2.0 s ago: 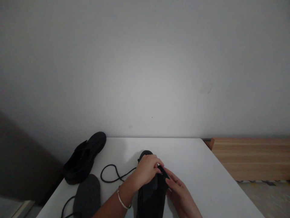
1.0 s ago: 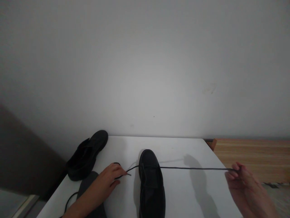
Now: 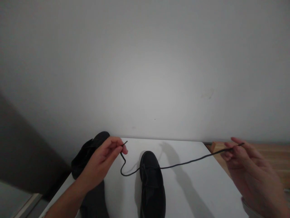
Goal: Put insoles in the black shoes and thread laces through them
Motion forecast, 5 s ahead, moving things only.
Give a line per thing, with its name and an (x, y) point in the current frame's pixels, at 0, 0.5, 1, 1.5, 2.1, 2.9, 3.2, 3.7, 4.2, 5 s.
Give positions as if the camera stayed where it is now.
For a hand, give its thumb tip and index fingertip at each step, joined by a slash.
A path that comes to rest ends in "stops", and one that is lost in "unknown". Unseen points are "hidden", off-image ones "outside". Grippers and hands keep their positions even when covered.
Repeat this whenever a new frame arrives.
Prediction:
black shoelace: (165, 168) (157, 172) (156, 172) (156, 174) (163, 159) (166, 153) (160, 155) (153, 159) (153, 164) (154, 166)
left hand: (121, 146)/(123, 147) (133, 112)/(135, 114) (158, 116)/(160, 117) (164, 110)/(167, 111) (172, 114)/(176, 112) (172, 116)/(175, 113) (158, 117)/(159, 114) (100, 137)/(99, 139) (105, 156)/(106, 153) (140, 169)/(143, 172)
right hand: (234, 146)/(232, 139) (188, 126)/(190, 123) (183, 115)/(187, 109) (173, 113)/(179, 110) (171, 115)/(178, 116) (170, 119)/(178, 117) (170, 125)/(175, 118) (206, 144)/(207, 147) (203, 159)/(203, 160) (172, 166)/(171, 169)

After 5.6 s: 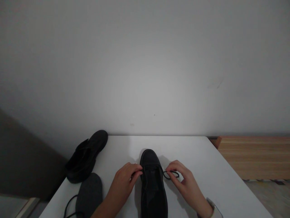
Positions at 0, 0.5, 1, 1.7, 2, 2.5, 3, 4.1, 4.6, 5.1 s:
black shoelace: (155, 169) (153, 168) (153, 168) (153, 168) (152, 167) (151, 167) (151, 167) (148, 169) hidden hidden
left hand: (139, 170)/(143, 172) (140, 172)/(146, 169) (141, 171)/(147, 169) (141, 171)/(147, 169) (141, 172)/(146, 171) (142, 174)/(149, 170) (146, 181)/(147, 167) (158, 199)/(164, 190) (157, 194)/(163, 194) (126, 182)/(131, 181)
right hand: (168, 170)/(167, 175) (166, 172)/(163, 175) (165, 172)/(161, 175) (164, 173)/(161, 176) (165, 178)/(156, 165) (157, 187)/(145, 173) (163, 179)/(155, 165) (158, 194)/(151, 195) unknown

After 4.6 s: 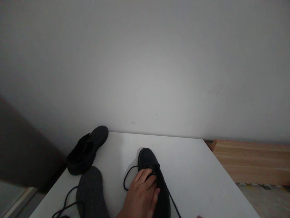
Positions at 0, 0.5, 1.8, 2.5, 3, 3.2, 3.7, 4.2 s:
black shoelace: hidden hidden (148, 163) (151, 170) (146, 169) (146, 169) (151, 173) (156, 180)
left hand: (156, 187)/(161, 188) (127, 175)/(132, 175) (143, 171)/(148, 172) (145, 173)/(148, 173) (140, 178)/(143, 177) (148, 189)/(144, 179) (140, 183)/(140, 171) (142, 169)/(144, 164)

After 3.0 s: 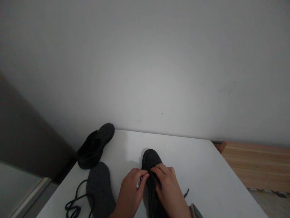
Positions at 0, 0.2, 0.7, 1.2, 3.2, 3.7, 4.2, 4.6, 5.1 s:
black shoelace: (153, 168) (153, 168) (160, 172) (165, 179) (166, 177) (161, 174) (158, 167) (157, 169) (159, 172)
left hand: (148, 176)/(150, 175) (155, 188)/(151, 177) (147, 181)/(147, 169) (149, 167)/(151, 162) (152, 195)/(159, 200) (129, 174)/(132, 183) (149, 168)/(151, 164) (148, 169)/(148, 169) (151, 184)/(150, 190)
right hand: (162, 181)/(148, 172) (158, 175)/(151, 177) (181, 175)/(175, 177) (189, 181)/(183, 187) unknown

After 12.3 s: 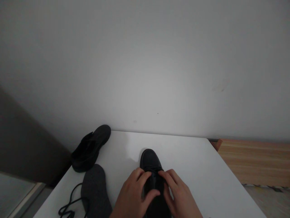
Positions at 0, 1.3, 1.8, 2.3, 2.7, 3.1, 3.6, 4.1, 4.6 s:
black shoe: (155, 185) (153, 185) (153, 185) (153, 185) (153, 185) (153, 185) (151, 183) stops
left hand: (153, 188)/(153, 175) (145, 175)/(151, 178) (139, 168)/(140, 174) (146, 171)/(150, 169) (144, 171)/(145, 176) (144, 175)/(145, 176) (143, 171)/(144, 174) (141, 170)/(142, 175) (143, 184)/(143, 189)
right hand: (167, 186)/(156, 174) (164, 177)/(159, 178) (177, 170)/(174, 171) (159, 171)/(157, 172) (162, 174)/(163, 178) (161, 176)/(163, 180) (163, 170)/(164, 177) (161, 174)/(161, 179) (159, 184)/(162, 190)

